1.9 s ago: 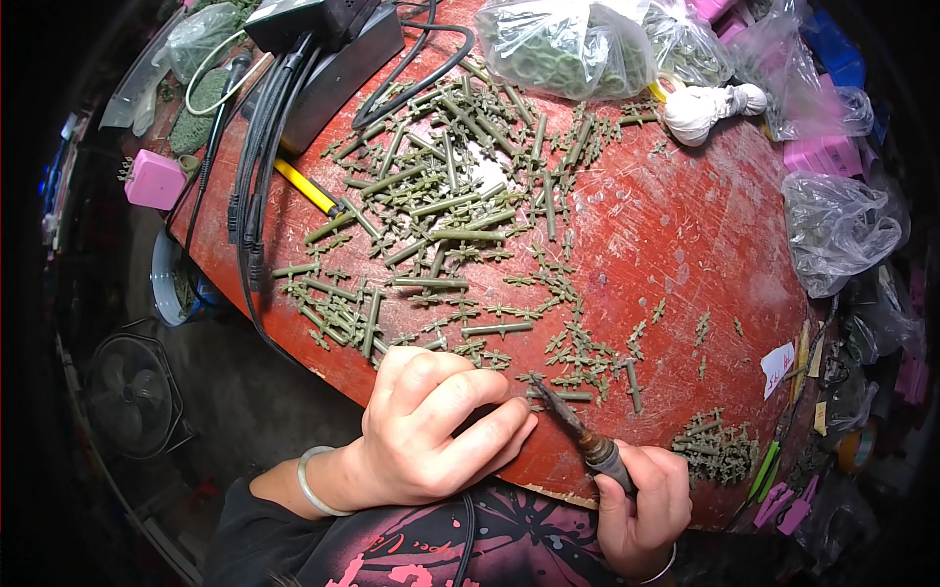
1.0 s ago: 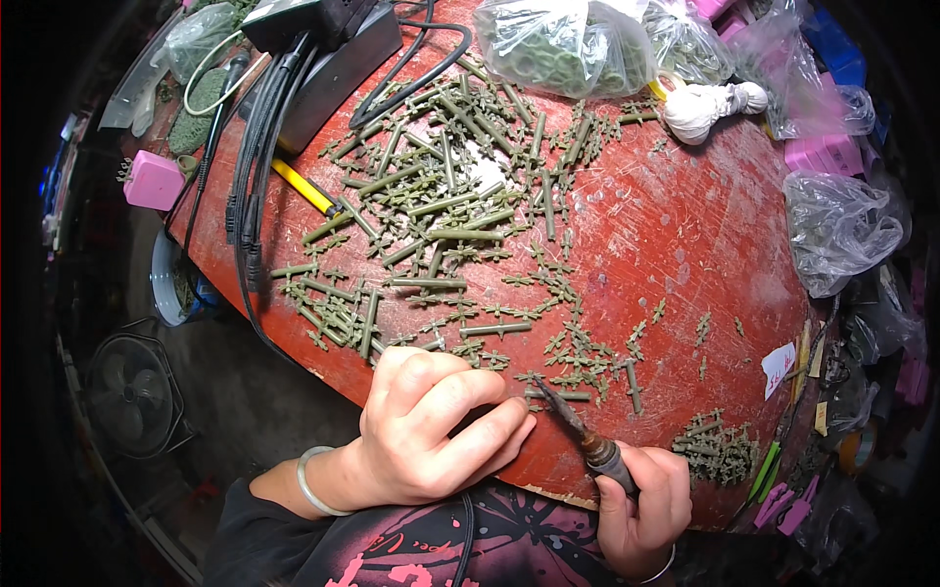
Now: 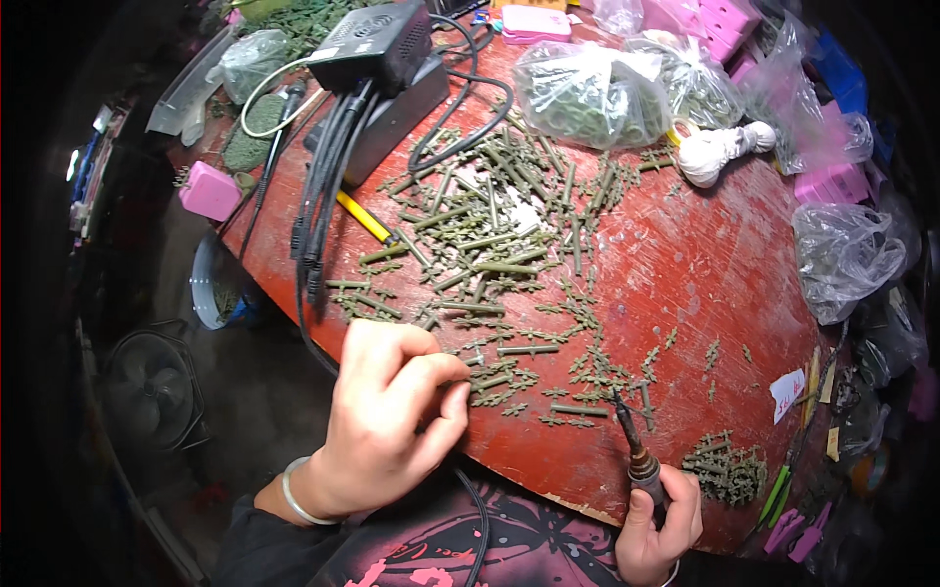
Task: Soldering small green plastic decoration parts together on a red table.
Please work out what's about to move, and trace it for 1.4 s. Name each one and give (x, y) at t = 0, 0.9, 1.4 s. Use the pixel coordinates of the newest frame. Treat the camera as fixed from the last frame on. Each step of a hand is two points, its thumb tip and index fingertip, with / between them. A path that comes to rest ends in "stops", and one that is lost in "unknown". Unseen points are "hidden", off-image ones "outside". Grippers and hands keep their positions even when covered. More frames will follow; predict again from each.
soldering iron: (640, 459) (644, 458) (597, 469)
green plastic stem with side sprigs: (491, 383) (499, 444) (505, 430)
left hand: (448, 388)/(456, 371) (464, 455)/(470, 443) (467, 446)/(482, 434)
right hand: (635, 483)/(651, 465) (628, 486)/(655, 465) (607, 490)/(619, 472)

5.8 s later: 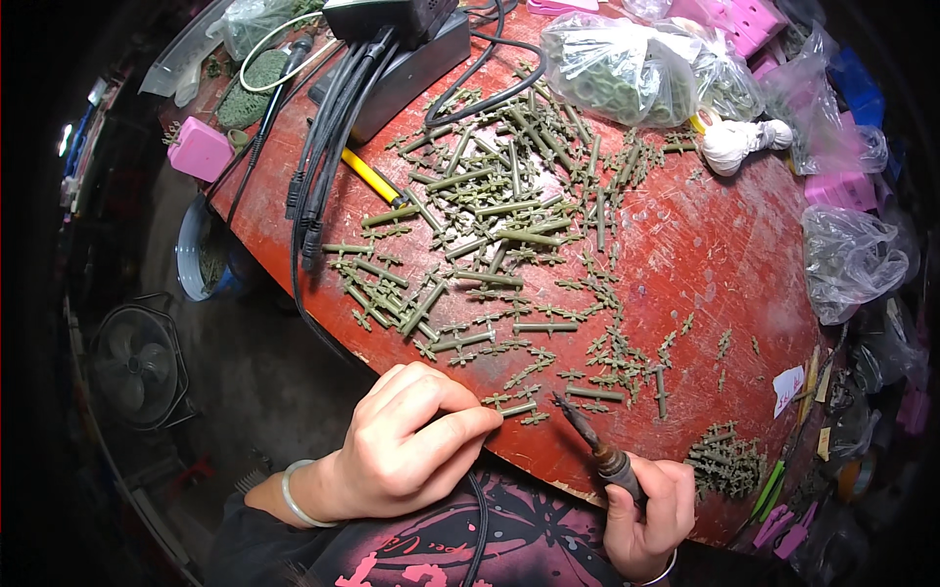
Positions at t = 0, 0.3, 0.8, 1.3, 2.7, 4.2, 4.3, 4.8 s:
soldering iron: (605, 456) (598, 456) (598, 455) (597, 455) (678, 492) (603, 469) (610, 469) (622, 469)

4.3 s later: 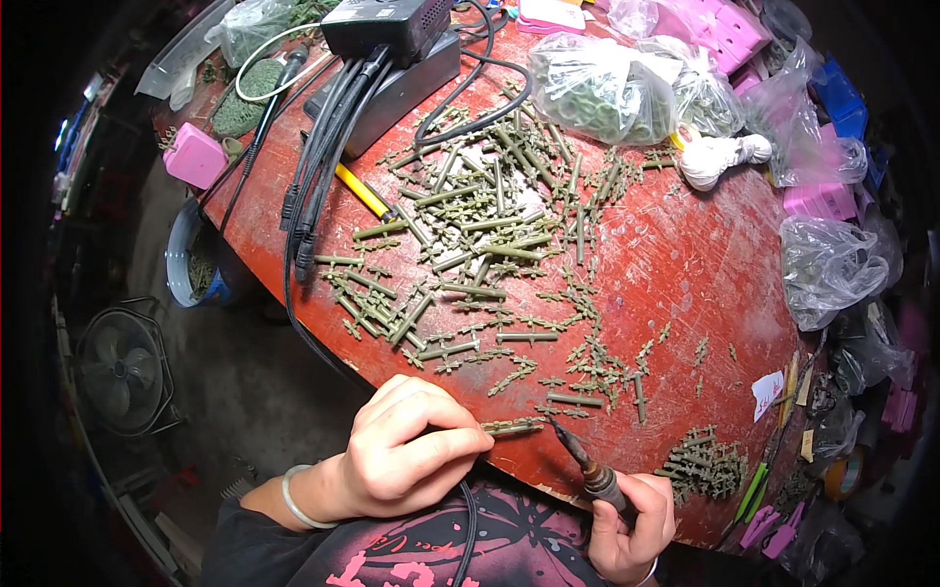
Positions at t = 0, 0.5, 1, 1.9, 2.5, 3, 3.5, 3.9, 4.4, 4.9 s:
soldering iron: (593, 473) (605, 473) (606, 472) (611, 471) (612, 473) (602, 472) (584, 470) (579, 469) stops
green plastic stem with side sprigs: (513, 429) (504, 433) (480, 382) (519, 381) (523, 405) (486, 403) (493, 406) (505, 401) stops
left hand: (468, 446)/(481, 437) (461, 441)/(474, 436) (450, 412)/(455, 401) (491, 411)/(499, 407) (494, 429)/(501, 422) (471, 432)/(473, 429) (481, 436)/(484, 427) (490, 438)/(498, 425) stops
right hand: (595, 494)/(612, 476) (592, 497)/(622, 472) (590, 496)/(621, 472) (594, 496)/(626, 473) (608, 493)/(627, 476) (588, 496)/(620, 472) (596, 492)/(612, 473) (594, 491)/(609, 474) (578, 496)/(604, 468) (576, 498)/(603, 469)

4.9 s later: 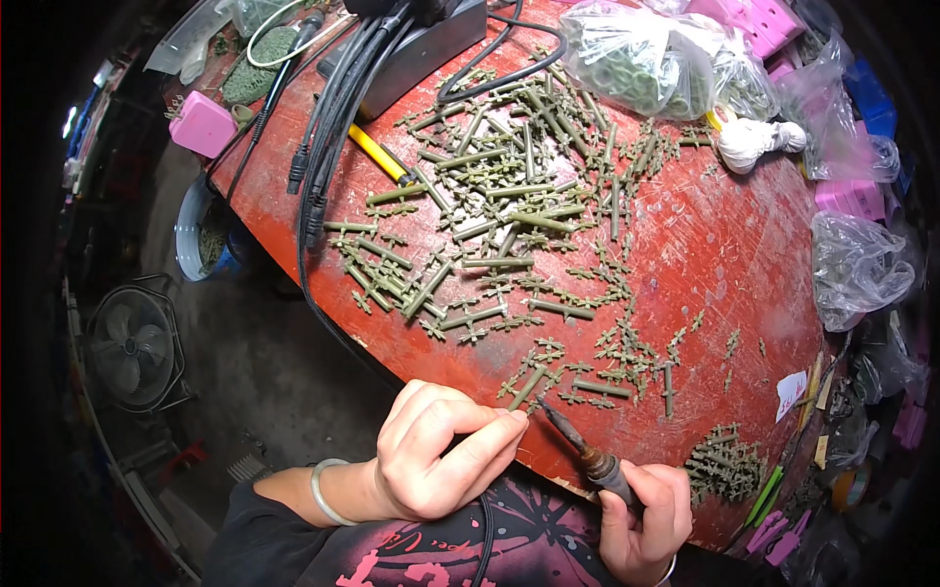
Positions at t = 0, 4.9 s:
left hand: (505, 428)/(518, 413) (507, 418)/(495, 411)

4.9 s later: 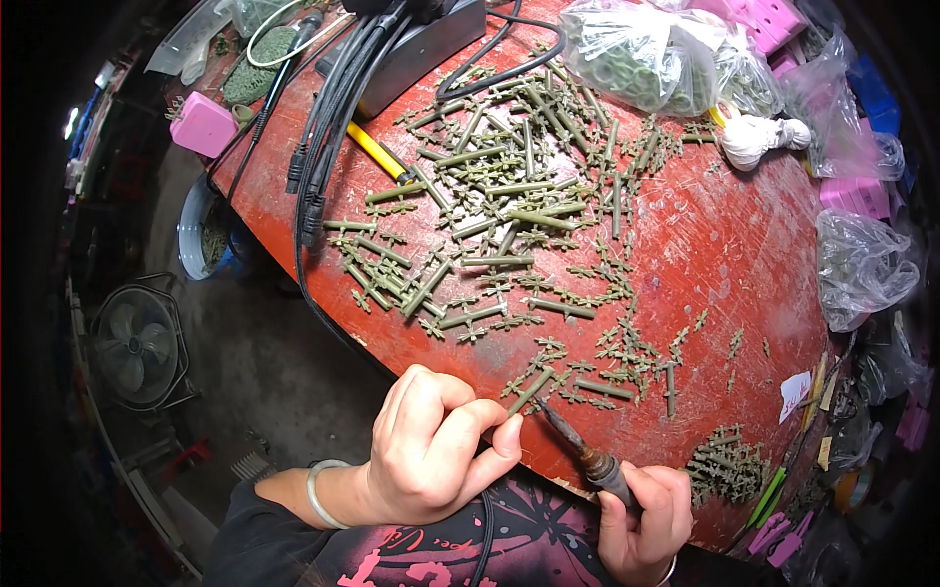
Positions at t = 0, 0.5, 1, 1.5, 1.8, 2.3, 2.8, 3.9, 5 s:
soldering iron: (592, 461) (594, 462) (602, 464) (609, 464) (613, 465) (649, 468) (675, 502) (720, 530) (727, 528)
green plastic stem with side sprigs: (530, 390) (531, 390) (530, 391) (532, 391) (530, 392) (524, 398) (568, 423) (714, 460) hidden
left hand: (507, 419)/(495, 411) (506, 419)/(495, 411) (507, 418)/(495, 411) (506, 420)/(494, 413) (506, 419)/(494, 412) (497, 426)/(480, 415) (536, 452)/(528, 443) (680, 463)/(699, 453) (555, 294)/(581, 268)

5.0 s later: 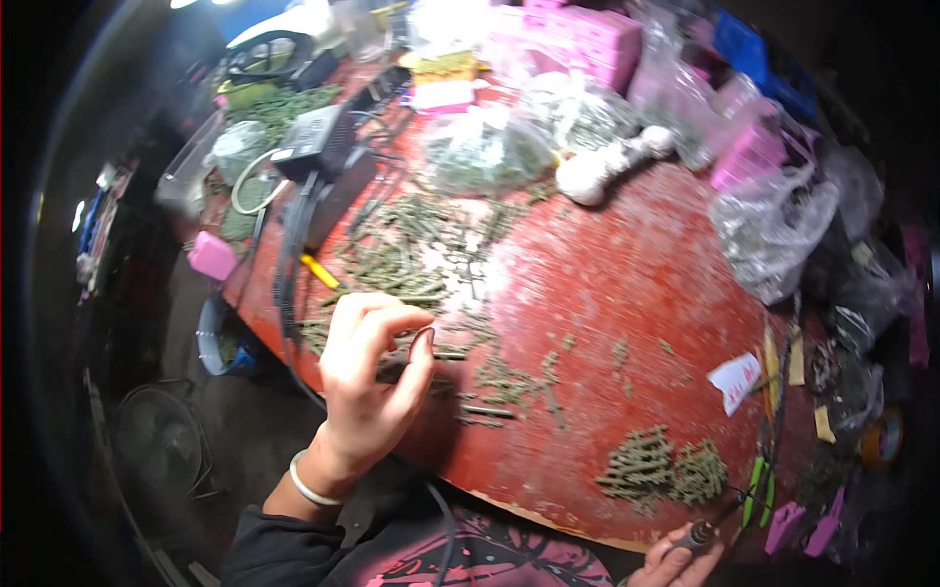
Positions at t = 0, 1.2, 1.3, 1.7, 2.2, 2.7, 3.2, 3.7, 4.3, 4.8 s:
soldering iron: (705, 531) (636, 521) (636, 518) (632, 518) (565, 505) (554, 505) (613, 510) (631, 517) (633, 517) (602, 508)
green plastic stem with side sprigs: hidden (471, 316) (483, 355) (485, 401) (521, 438) (518, 441) (507, 435) (516, 431) (553, 440) (557, 447)
left hand: (428, 346)/(429, 323) (467, 326)/(451, 311) (461, 369)/(452, 350) (459, 411)/(461, 393) (487, 449)/(493, 436) (490, 454)/(493, 440) (487, 450)/(477, 433) (504, 449)/(507, 422) (537, 457)/(541, 419) (536, 462)/(537, 416)
right hand: (681, 544)/(692, 521) (615, 539)/(637, 515) (614, 539)/(637, 515) (615, 539)/(638, 515) (555, 527)/(589, 504) (555, 527)/(582, 508) (592, 530)/(621, 508) (608, 540)/(634, 517) (618, 537)/(647, 521) (599, 530)/(629, 513)

